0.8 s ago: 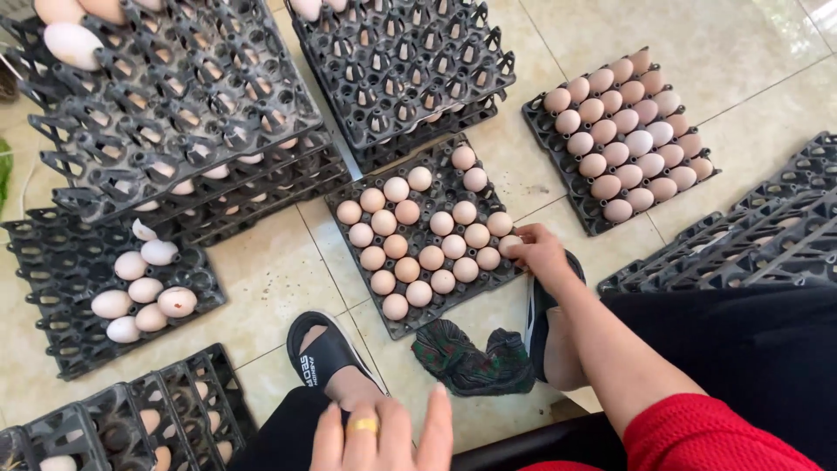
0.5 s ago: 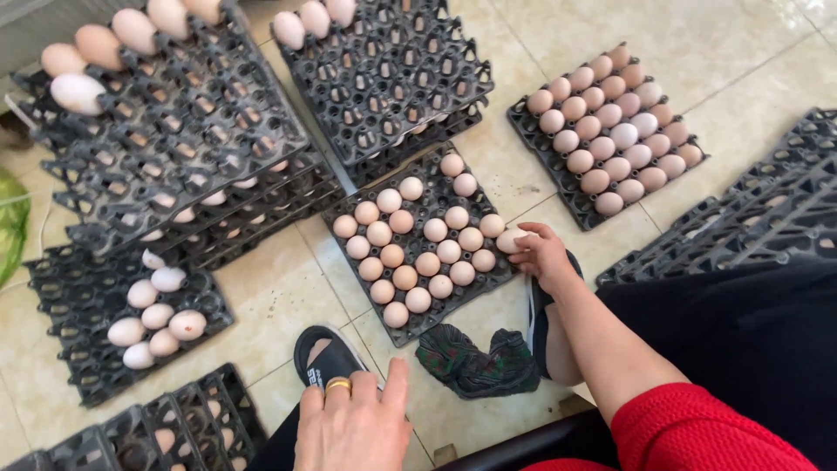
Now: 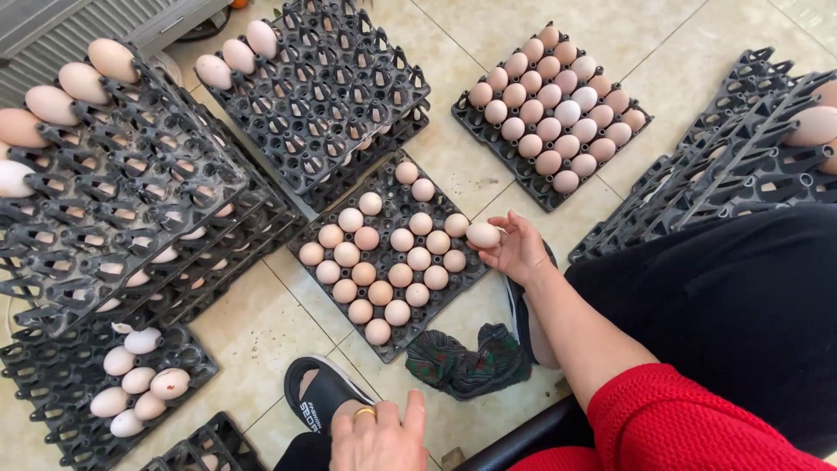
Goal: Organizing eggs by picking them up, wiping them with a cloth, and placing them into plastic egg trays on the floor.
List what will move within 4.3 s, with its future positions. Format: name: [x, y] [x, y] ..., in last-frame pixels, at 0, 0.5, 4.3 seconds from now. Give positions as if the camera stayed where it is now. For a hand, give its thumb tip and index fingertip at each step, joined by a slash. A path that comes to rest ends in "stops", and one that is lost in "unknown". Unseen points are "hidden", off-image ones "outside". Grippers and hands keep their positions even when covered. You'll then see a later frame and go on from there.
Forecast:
left hand: [413, 443]/[412, 392] [428, 438]/[430, 403] unknown
right hand: [512, 210]/[493, 219] [502, 210]/[485, 219] [139, 282]/[135, 261]

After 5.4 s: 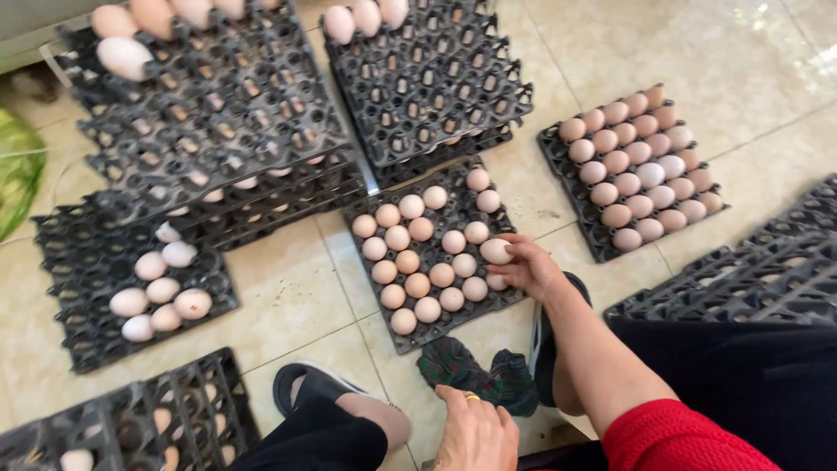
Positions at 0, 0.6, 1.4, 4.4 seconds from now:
light beige egg: [496, 251] [513, 259] hidden [391, 231]
pale pinkish egg: [464, 264] [464, 264] hidden [423, 250]
left hand: [501, 434]/[499, 413] [500, 439]/[498, 422] [512, 462]/[500, 433] unknown
right hand: [512, 243]/[499, 235] [511, 234]/[508, 241] [442, 281]/[445, 275] [401, 216]/[387, 219]

